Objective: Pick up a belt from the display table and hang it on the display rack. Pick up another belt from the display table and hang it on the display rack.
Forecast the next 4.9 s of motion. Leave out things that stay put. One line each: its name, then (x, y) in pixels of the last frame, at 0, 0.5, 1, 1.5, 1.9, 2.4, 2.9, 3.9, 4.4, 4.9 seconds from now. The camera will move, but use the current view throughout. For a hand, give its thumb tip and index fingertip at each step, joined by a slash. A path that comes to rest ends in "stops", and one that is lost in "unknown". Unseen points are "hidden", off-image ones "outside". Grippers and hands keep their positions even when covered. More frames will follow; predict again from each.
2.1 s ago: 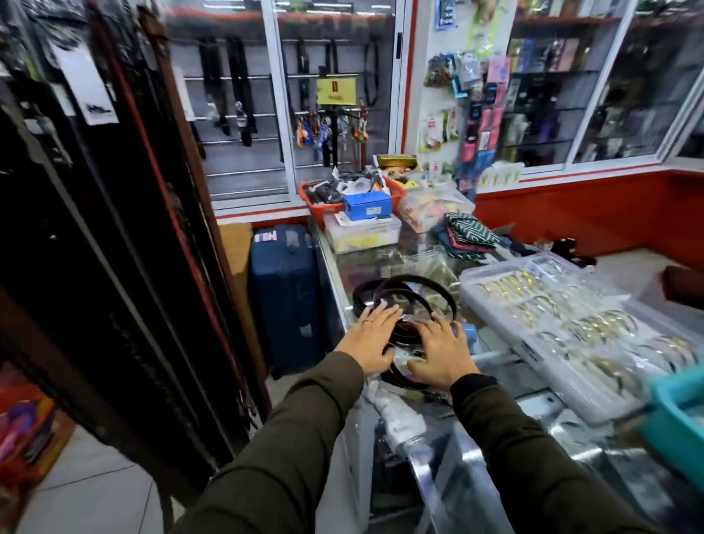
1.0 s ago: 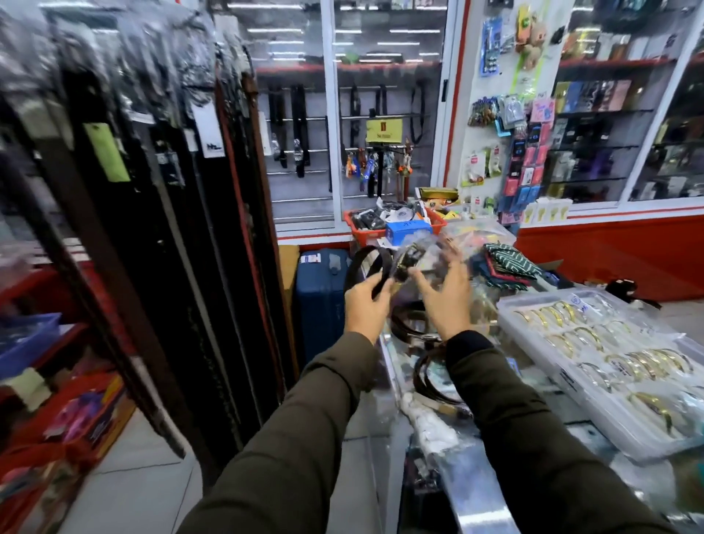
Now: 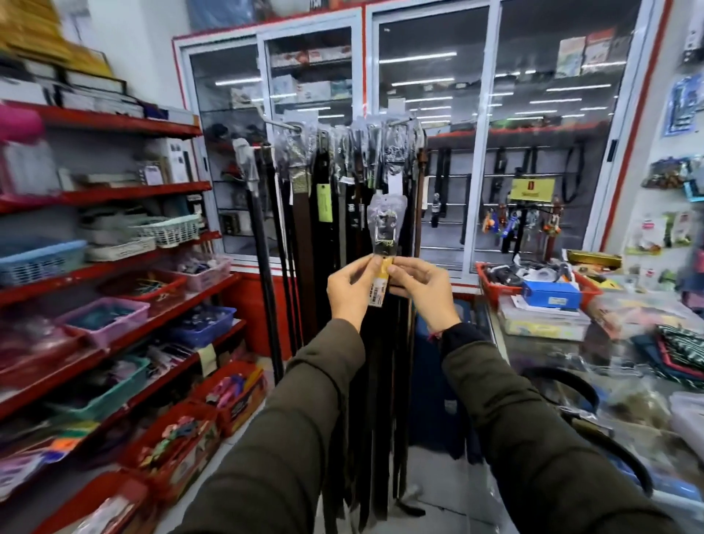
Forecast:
dark belt with wrapped buckle and yellow tag: (381, 358) (288, 294) (272, 280) (294, 292) (294, 292) (294, 292) (294, 292) (294, 292) (294, 292) hidden
dark brown belt with wrapped buckle and yellow tag: (611, 457) (611, 457) (611, 457) (611, 457) (611, 457) (611, 457) (593, 450) (461, 403) (370, 365) (280, 292)
left hand: (377, 262)/(376, 261) (266, 167)/(265, 169) (259, 154)/(261, 160) (275, 190)/(266, 165) (361, 302)/(363, 275) (511, 422)/(520, 398) (602, 493)/(602, 494) (451, 371)/(453, 363) (363, 274)/(362, 267) (268, 157)/(268, 159)
right hand: (390, 270)/(388, 262) (282, 173)/(281, 169) (274, 157)/(273, 163) (317, 198)/(316, 180) (397, 305)/(409, 280) (585, 475)/(618, 496) (626, 518)/(626, 502) (467, 374)/(471, 363) (378, 276)/(381, 261) (284, 167)/(288, 159)

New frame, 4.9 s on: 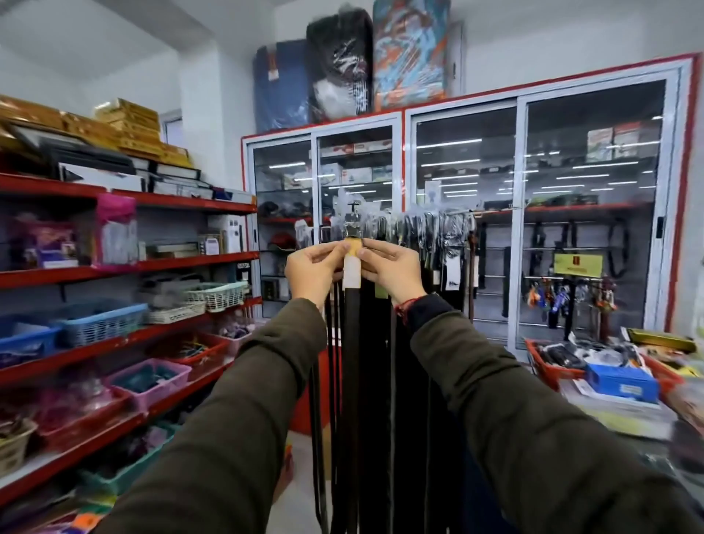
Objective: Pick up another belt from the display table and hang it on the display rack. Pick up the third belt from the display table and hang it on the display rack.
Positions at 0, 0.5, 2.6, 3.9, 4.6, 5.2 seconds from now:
dark brown belt with wrapped buckle and yellow tag: (352, 374) (341, 358) hidden (373, 335) stops
black belt with wrapped gold and silver buckle: hidden hidden (656, 502) (516, 443) (498, 351) (485, 340)
left hand: (346, 246)/(344, 247) (330, 238)/(329, 242) outside/(677, 533) (509, 345)/(496, 333) (481, 241)/(473, 244) (462, 258)/(447, 238)
right hand: (361, 256)/(361, 247) (347, 247)/(350, 237) outside (526, 352)/(524, 340) (493, 249)/(489, 245) (499, 259)/(504, 234)

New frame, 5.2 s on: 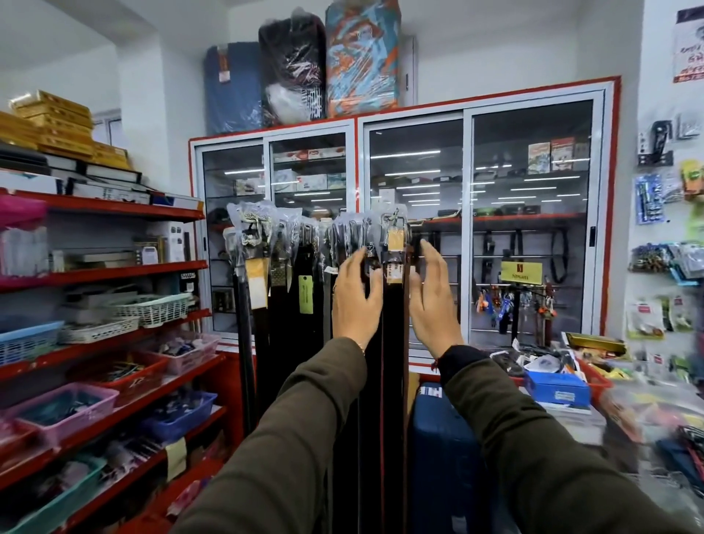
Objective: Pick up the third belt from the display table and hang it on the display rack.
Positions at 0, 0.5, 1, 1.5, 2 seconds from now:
left hand: (377, 269)/(364, 247) (374, 276)/(373, 238) (346, 271)/(345, 234) (250, 275)/(243, 236) (261, 284)/(258, 245)
right hand: (415, 270)/(421, 243) (387, 274)/(391, 240) (361, 270)/(371, 236) (263, 274)/(262, 236) (273, 282)/(273, 248)

